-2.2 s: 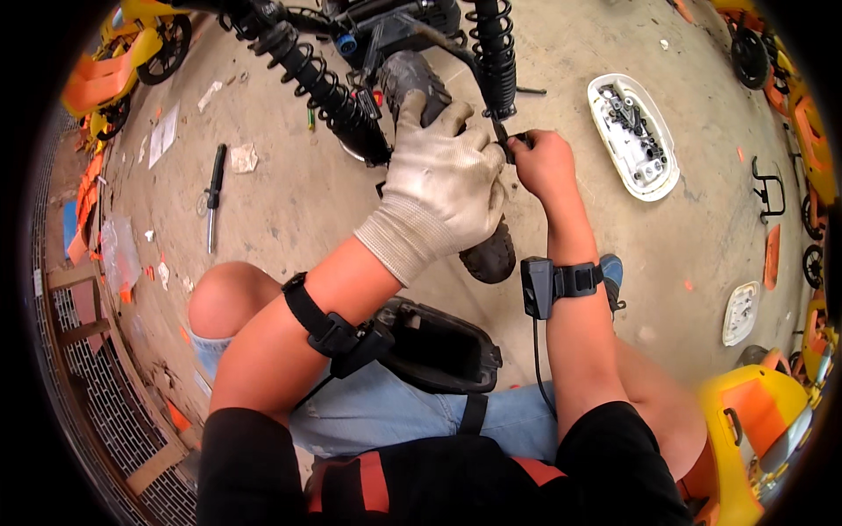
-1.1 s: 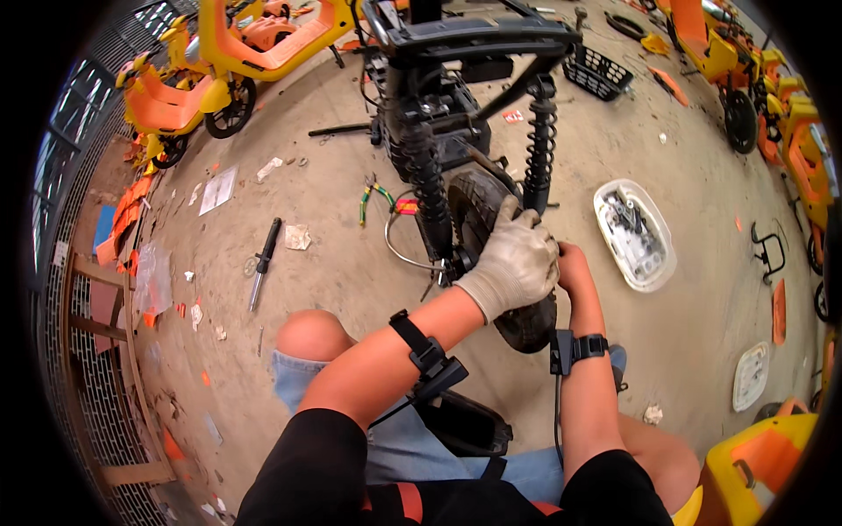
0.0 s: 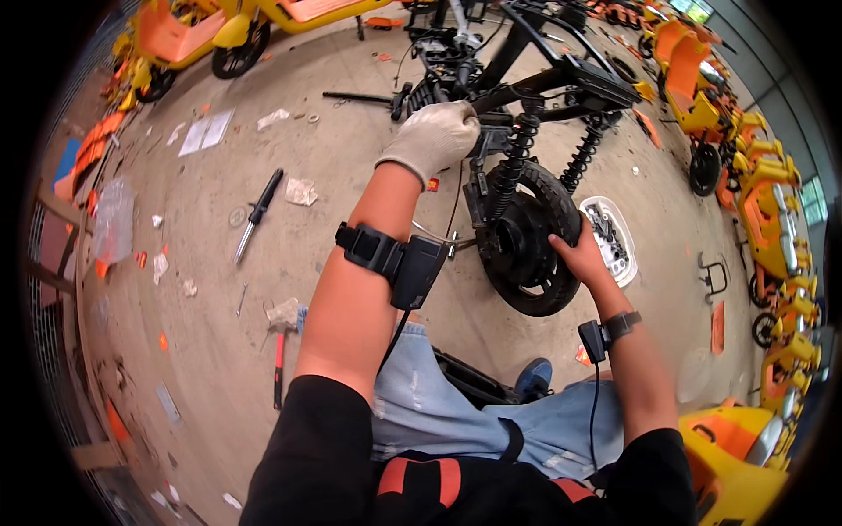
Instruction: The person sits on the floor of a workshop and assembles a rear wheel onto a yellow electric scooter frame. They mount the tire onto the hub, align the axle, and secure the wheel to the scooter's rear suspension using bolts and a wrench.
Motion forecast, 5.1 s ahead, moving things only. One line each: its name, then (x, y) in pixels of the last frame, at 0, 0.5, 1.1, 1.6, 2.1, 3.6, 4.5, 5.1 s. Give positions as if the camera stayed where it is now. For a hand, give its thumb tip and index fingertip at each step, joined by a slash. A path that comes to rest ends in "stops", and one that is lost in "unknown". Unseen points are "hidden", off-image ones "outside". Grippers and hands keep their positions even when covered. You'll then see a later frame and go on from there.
left hand: (468, 119)/(471, 122) (506, 146)/(502, 119) (522, 150)/(516, 136) (524, 152)/(516, 139) (521, 152)/(516, 139) (520, 148)/(513, 134) (509, 150)/(507, 143) (477, 127)/(473, 122)
right hand: (552, 237)/(577, 211) (551, 231)/(577, 207) (540, 209)/(560, 185) (550, 223)/(575, 205) (545, 214)/(569, 196) (549, 218)/(573, 201) (547, 214)/(571, 198) (559, 213)/(585, 200)

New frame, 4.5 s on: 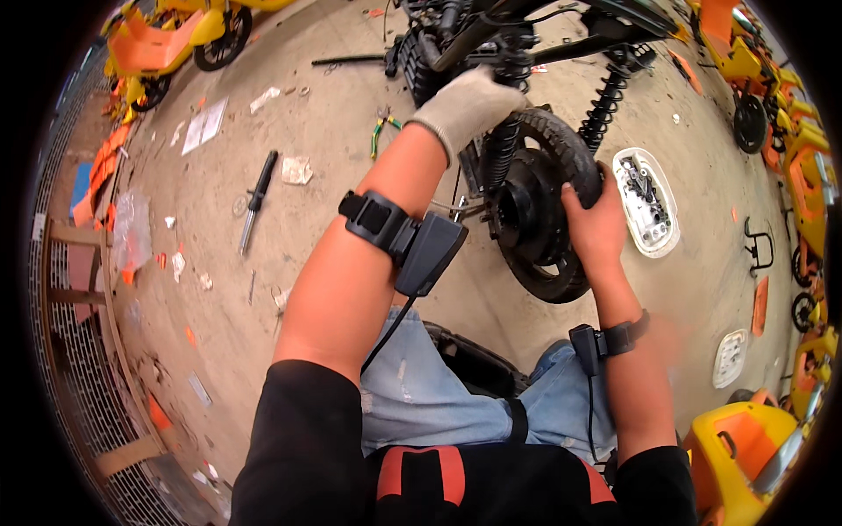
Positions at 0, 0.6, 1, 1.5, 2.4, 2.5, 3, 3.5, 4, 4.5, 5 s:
left hand: (511, 103)/(511, 93) (460, 78)/(457, 72) (461, 195)/(470, 195) (488, 202)/(489, 203) (474, 199)/(471, 199) (476, 200)/(473, 200) (483, 200)/(480, 211) (492, 201)/(482, 202) (504, 204)/(503, 205) (311, 56)/(343, 51) (242, 321)/(243, 323)
right hand: (568, 185)/(600, 163) (584, 182)/(619, 165) (587, 187)/(622, 169) (573, 188)/(607, 168) (565, 190)/(601, 169) (567, 189)/(603, 169) (570, 190)/(603, 169) (575, 184)/(607, 163) (585, 180)/(615, 161) (564, 179)/(596, 157) (578, 179)/(612, 161)

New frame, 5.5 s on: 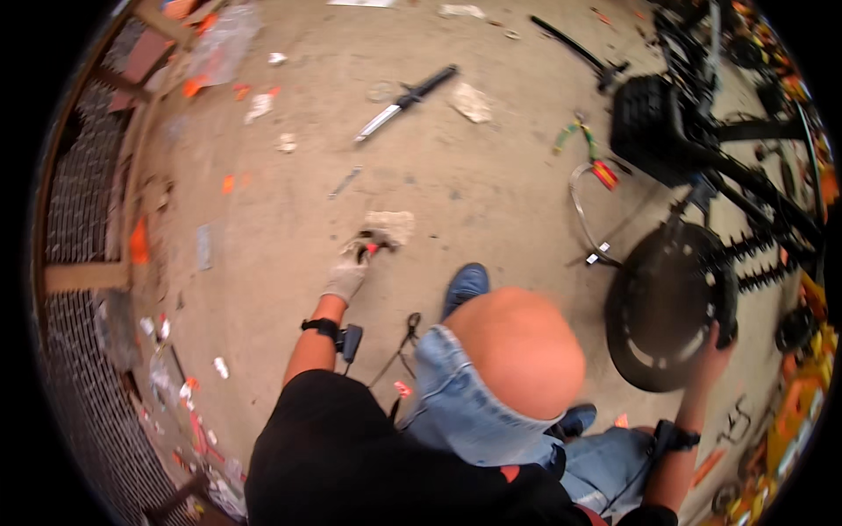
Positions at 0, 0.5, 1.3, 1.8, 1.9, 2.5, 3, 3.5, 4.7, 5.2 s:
black rear wheel with hub motor: (668, 306) (672, 303) (681, 301) (686, 312) (683, 310) (680, 313) (686, 314) (682, 313) stops
metal socket wrench: (599, 254) (599, 254) (592, 250) (579, 193) (576, 144) (722, 370) (650, 283) (627, 265) (618, 267) (634, 280)
left hand: (368, 252)/(367, 249) (507, 271)/(516, 265) (578, 257)/(571, 256) (542, 175)/(530, 172) (519, 84)/(509, 89) (740, 337)/(731, 327) (633, 281)/(627, 268) (619, 264)/(612, 252) (585, 263)/(581, 265) (594, 280)/(589, 278)
right hand: (717, 322)/(732, 325) (712, 320)/(732, 321) (703, 323)/(724, 322) (700, 314)/(721, 312) (699, 309)/(722, 308) (694, 305)/(718, 304) (702, 311)/(722, 308) stops

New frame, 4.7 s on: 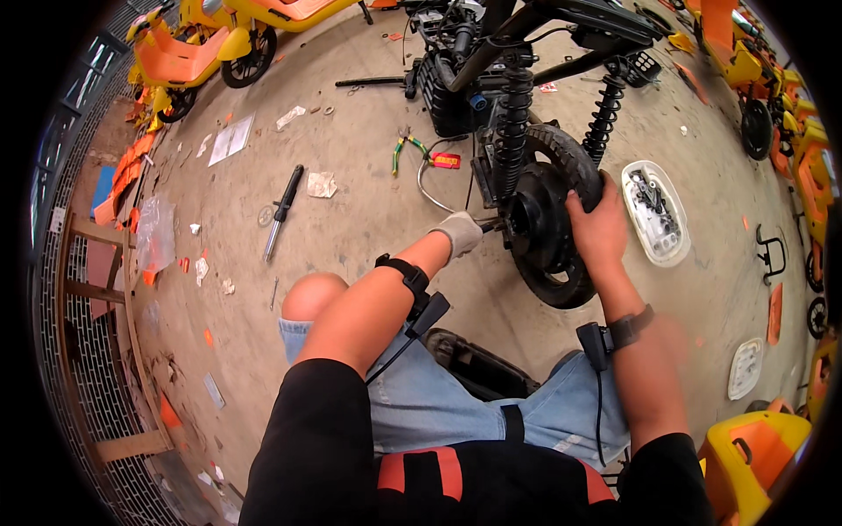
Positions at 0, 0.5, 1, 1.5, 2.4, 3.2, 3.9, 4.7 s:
metal socket wrench: (487, 225) (498, 225) (288, 101) (332, 345) hidden hidden hidden hidden
left hand: (467, 241)/(468, 244) (473, 249)/(472, 250) (284, 118)/(304, 97) (337, 352)/(333, 359) (499, 184)/(492, 167) (523, 187)/(516, 182) (526, 227)/(529, 198) (539, 242)/(540, 222)
right hand: (574, 193)/(604, 173) (579, 194)/(610, 174) (578, 188)/(607, 167) (578, 190)/(602, 172) (570, 185)/(603, 171) (574, 202)/(602, 193) stops

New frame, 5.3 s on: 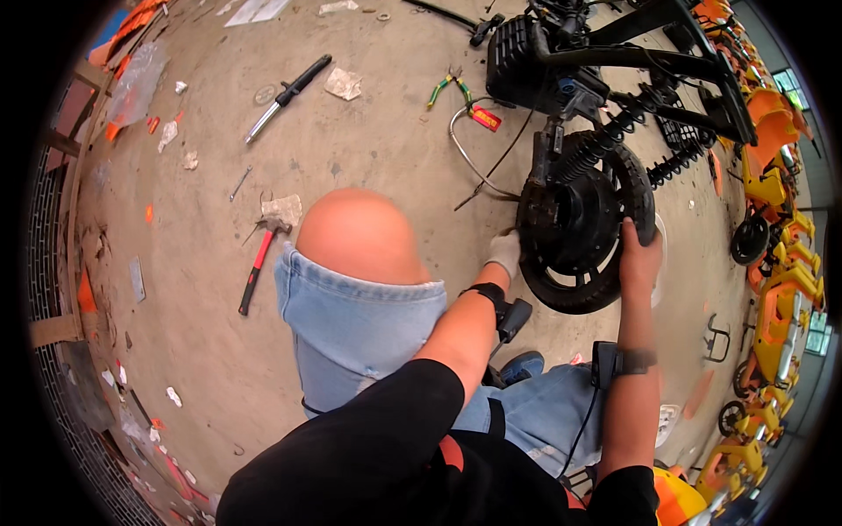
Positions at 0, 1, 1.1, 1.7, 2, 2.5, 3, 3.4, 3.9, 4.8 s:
black rear wheel with hub motor: (584, 221) (584, 221) (586, 223) (586, 219) (590, 223) (596, 226) (595, 225) (600, 229) (602, 233) (596, 228)
left hand: (506, 229)/(509, 234) (528, 223)/(530, 223) (528, 206)/(530, 207) (523, 188)/(526, 198) (522, 210)/(520, 204) (516, 181)/(533, 183) (527, 172)/(544, 177) (519, 165)/(541, 176) (524, 164)/(541, 173) (520, 174)/(536, 178)
right hand: (624, 214)/(641, 218) (635, 228)/(648, 231) (634, 228)/(649, 231) (629, 221)/(646, 226) (627, 222)/(647, 229) (626, 217)/(642, 227) (620, 217)/(636, 224) (619, 218)/(633, 226) (620, 228)/(632, 235) (627, 228)/(637, 236)

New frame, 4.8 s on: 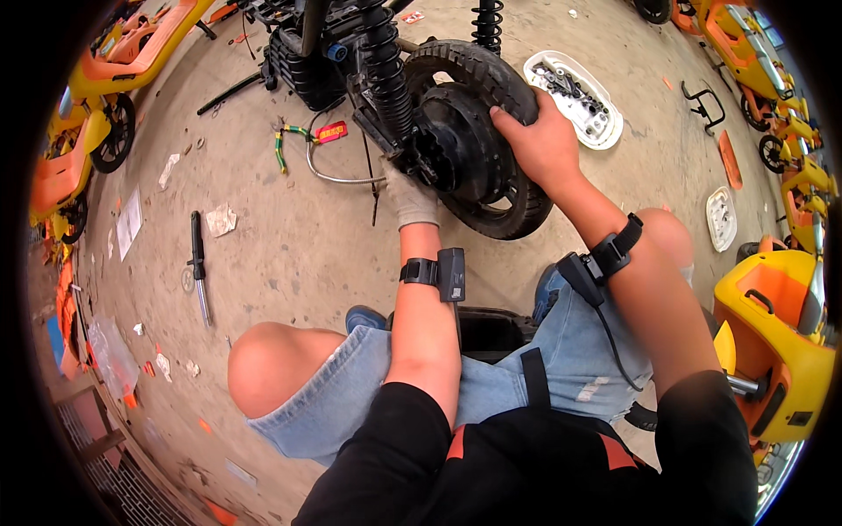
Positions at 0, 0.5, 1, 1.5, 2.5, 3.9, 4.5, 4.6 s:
left hand: (390, 149)/(406, 137) (378, 155)/(395, 134) (380, 148)/(398, 135) (384, 148)/(398, 132) (407, 127)/(354, 123) (407, 113)/(350, 123) (372, 139)/(358, 142) (381, 138)/(360, 144)
right hand: (499, 110)/(522, 103) (495, 109)/(519, 103) (480, 105)/(508, 87) (473, 104)/(503, 88) (472, 105)/(500, 88) (471, 113)/(501, 94) (466, 107)/(499, 88) (466, 105)/(499, 86)

